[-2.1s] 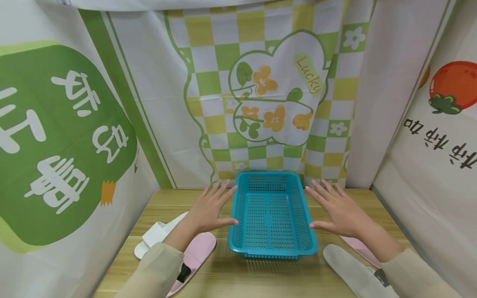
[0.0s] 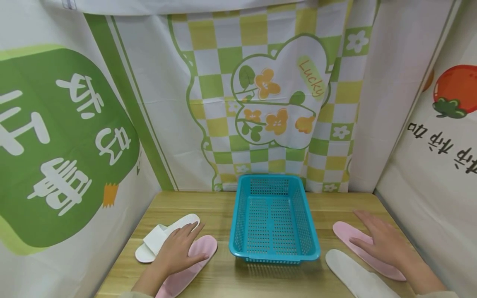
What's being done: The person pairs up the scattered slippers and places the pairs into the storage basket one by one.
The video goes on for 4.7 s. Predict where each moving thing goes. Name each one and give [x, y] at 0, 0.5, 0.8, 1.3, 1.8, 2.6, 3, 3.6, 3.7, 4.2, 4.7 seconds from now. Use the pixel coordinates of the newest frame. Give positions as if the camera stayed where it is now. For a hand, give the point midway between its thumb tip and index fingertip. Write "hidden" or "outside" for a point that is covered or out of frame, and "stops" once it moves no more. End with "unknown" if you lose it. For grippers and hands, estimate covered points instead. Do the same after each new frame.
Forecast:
left hand: [201, 237] [191, 248] [187, 252] [182, 257] [180, 261] [177, 264] [176, 264] [176, 263] [176, 263] [177, 262] [177, 258]
right hand: [343, 223] [350, 230] [354, 233] [355, 239] [355, 240] [360, 245] [359, 250] [361, 249] [361, 249] [362, 248] [364, 244]

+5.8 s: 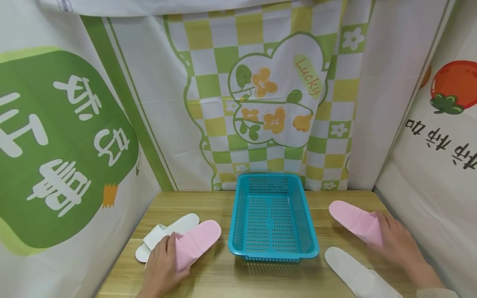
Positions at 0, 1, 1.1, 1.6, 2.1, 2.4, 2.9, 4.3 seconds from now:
pink slipper: [188, 248] [190, 229] [190, 227] [194, 219] [202, 214] [209, 212] [220, 212] [247, 218]
pink slipper: [367, 227] [355, 212] [353, 211] [346, 206] [337, 204] [333, 204] [324, 207] [310, 217]
left hand: [176, 246] [179, 228] [179, 226] [185, 218] [193, 213] [201, 212] [211, 211] [234, 216]
right hand: [361, 226] [351, 214] [350, 212] [342, 207] [335, 205] [331, 205] [323, 207] [308, 216]

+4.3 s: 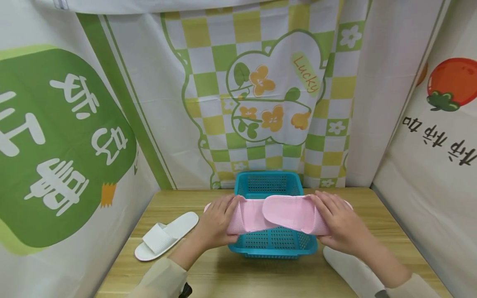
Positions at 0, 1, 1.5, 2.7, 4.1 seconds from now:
pink slipper: [246, 216] [251, 220] [255, 222] [261, 225] [264, 225]
pink slipper: [308, 214] [298, 222] [294, 223] [288, 225] [286, 226]
left hand: [233, 214] [241, 218] [246, 219] [252, 222] [257, 224]
right hand: [306, 213] [297, 220] [293, 221] [284, 224] [280, 224]

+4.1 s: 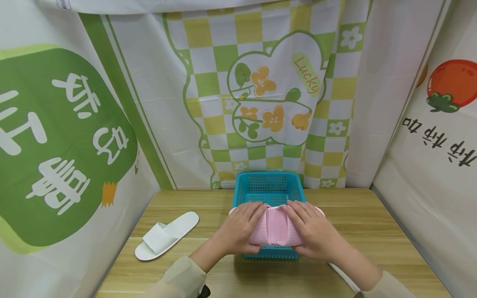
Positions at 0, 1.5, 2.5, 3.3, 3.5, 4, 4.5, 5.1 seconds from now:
right hand: [280, 224] [276, 225] [276, 230] [276, 235] [276, 236] [274, 235] stops

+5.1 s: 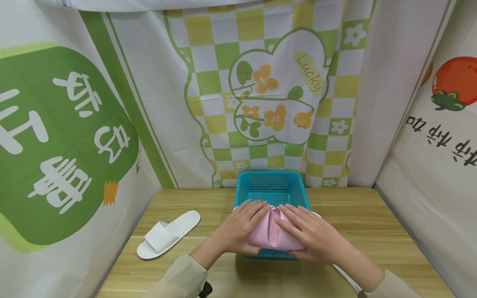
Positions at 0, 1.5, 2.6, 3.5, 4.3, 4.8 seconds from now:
pink slipper: [267, 228] [270, 212] [270, 204] [267, 193] [267, 191] [270, 190]
pink slipper: [283, 229] [286, 220] [284, 213] [281, 203] [277, 202] [277, 202]
left hand: [258, 225] [240, 224] [233, 231] stops
right hand: [274, 233] [279, 222] [277, 213] [272, 203] [268, 199] [268, 198]

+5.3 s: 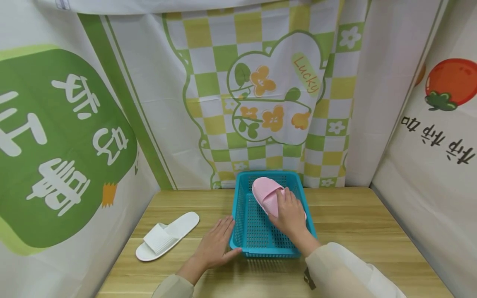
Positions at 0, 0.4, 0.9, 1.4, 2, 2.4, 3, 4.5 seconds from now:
pink slipper: [269, 195] [270, 195] [271, 194] [275, 196] [277, 199] [278, 201] stops
pink slipper: [276, 205] [276, 206] [277, 205] [279, 205] [280, 208] [280, 210] [281, 212] [283, 213]
right hand: [267, 201] [267, 201] [268, 200] [270, 200] [271, 205] [270, 207] [271, 209] [271, 212]

